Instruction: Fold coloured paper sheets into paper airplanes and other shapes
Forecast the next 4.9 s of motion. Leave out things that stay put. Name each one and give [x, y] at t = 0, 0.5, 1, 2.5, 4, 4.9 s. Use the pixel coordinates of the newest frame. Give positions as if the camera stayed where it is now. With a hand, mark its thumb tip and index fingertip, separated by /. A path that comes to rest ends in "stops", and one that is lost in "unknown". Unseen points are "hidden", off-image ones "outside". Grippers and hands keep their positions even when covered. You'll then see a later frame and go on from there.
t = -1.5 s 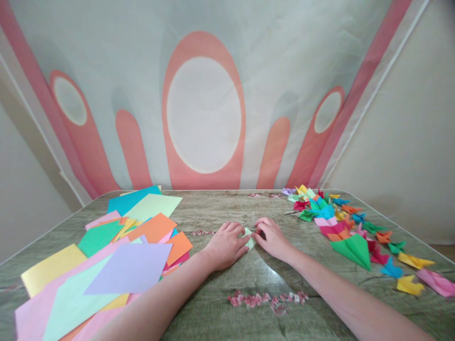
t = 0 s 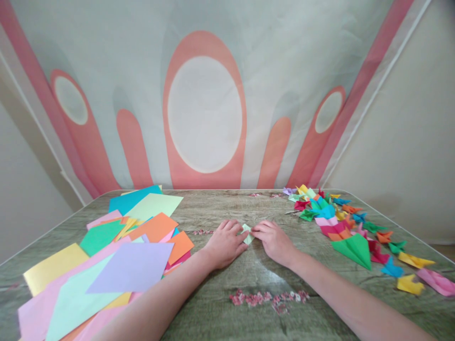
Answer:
left hand: [249, 247]/[251, 234] [242, 246]/[241, 234] [233, 236]/[237, 236] [248, 235]/[246, 224] [248, 230]/[244, 225] [242, 240]/[242, 243]
right hand: [259, 237]/[247, 236] [259, 238]/[251, 238] [260, 237]/[256, 239] [252, 234]/[253, 232] [249, 240]/[250, 236] [254, 240]/[255, 243]

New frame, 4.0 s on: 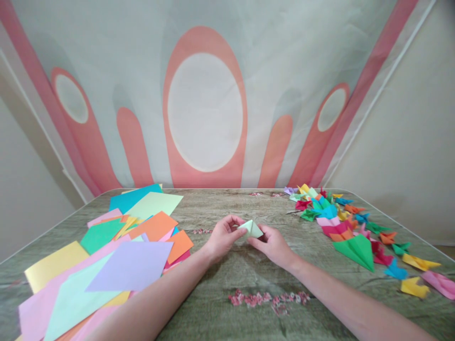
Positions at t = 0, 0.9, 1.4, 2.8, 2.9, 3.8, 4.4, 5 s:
left hand: [248, 230]/[244, 225] [242, 240]/[241, 243] [240, 235]/[239, 238] [241, 235]/[238, 232] [242, 235]/[241, 231] [245, 243]/[246, 240] stops
right hand: [249, 240]/[250, 235] [254, 240]/[254, 243] [254, 235]/[257, 240] [254, 235]/[257, 237] [254, 235]/[257, 236] [256, 237]/[250, 237] [258, 237]/[261, 242] [252, 241]/[250, 240]

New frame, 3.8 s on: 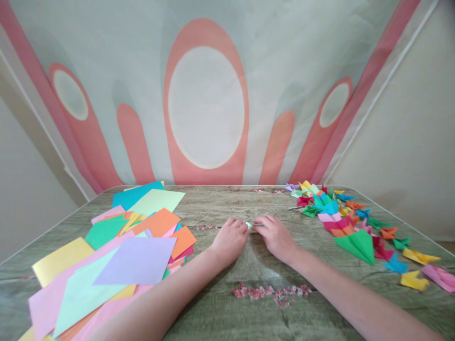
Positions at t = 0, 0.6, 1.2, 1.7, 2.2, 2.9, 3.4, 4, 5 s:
left hand: [247, 238]/[248, 235] [246, 238]/[248, 234] [247, 236]/[248, 233] [237, 237]/[237, 236] [240, 234]/[244, 226] [247, 229]/[251, 220] [251, 230]/[254, 220] [253, 235]/[256, 224] [245, 233]/[253, 225]
right hand: [258, 232]/[252, 232] [260, 232]/[262, 237] [254, 236]/[252, 235] [257, 236]/[255, 236] [258, 235]/[253, 235] [254, 231]/[251, 220] [255, 230]/[251, 220] [255, 234]/[248, 221] [259, 231]/[247, 226]

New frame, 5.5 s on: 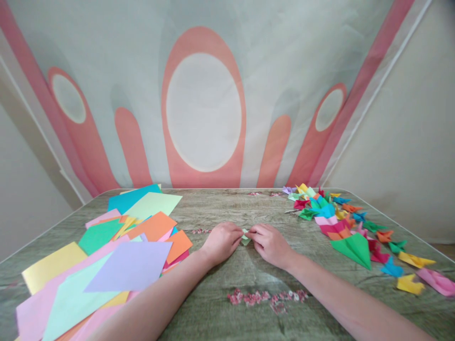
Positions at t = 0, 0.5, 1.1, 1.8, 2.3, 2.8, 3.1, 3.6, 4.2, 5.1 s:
left hand: [242, 239]/[246, 238] [242, 243]/[242, 246] [239, 235]/[242, 236] [241, 235]/[242, 235] [243, 240]/[244, 241] [241, 248]/[245, 244] [239, 249]/[242, 246] [235, 251]/[238, 246] [242, 238]/[239, 235] [245, 233]/[242, 224]
right hand: [254, 240]/[245, 238] [253, 246]/[247, 245] [250, 235]/[251, 240] [249, 235]/[254, 237] [248, 234]/[254, 234] [248, 234]/[254, 234] [248, 235]/[253, 229] [252, 236]/[256, 229] [253, 235]/[253, 235] [251, 232]/[252, 234]

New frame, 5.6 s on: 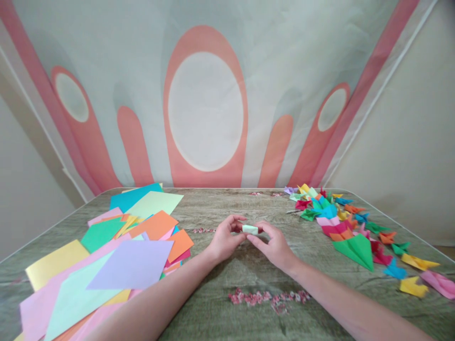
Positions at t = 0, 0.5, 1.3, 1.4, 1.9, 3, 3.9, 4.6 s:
left hand: [248, 236]/[246, 222] [250, 240]/[251, 229] [241, 241]/[244, 241] [240, 240]/[244, 240] [244, 237]/[242, 241] [241, 235]/[239, 232] [246, 236]/[242, 230] [246, 237]/[246, 225]
right hand: [250, 237]/[252, 233] [257, 237]/[252, 236] [255, 241]/[252, 241] [253, 241]/[252, 242] [252, 238]/[252, 241] [251, 235]/[255, 236] [251, 235]/[251, 234] [252, 234]/[251, 227]

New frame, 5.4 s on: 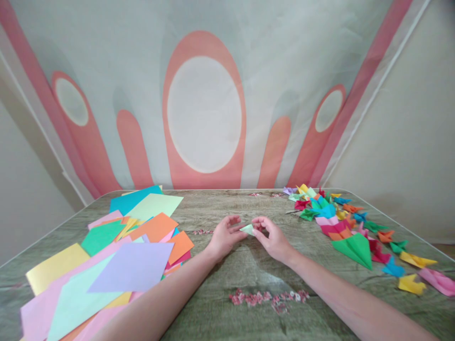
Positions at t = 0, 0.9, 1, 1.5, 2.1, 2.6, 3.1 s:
left hand: [249, 234]/[241, 219] [252, 236]/[247, 227] [251, 236]/[247, 226] [249, 232]/[245, 221] [250, 229]/[248, 220] [246, 225]/[245, 216] [248, 229]/[249, 229]
right hand: [254, 231]/[253, 224] [253, 234]/[254, 228] [253, 234]/[254, 228] [250, 234]/[256, 241] stops

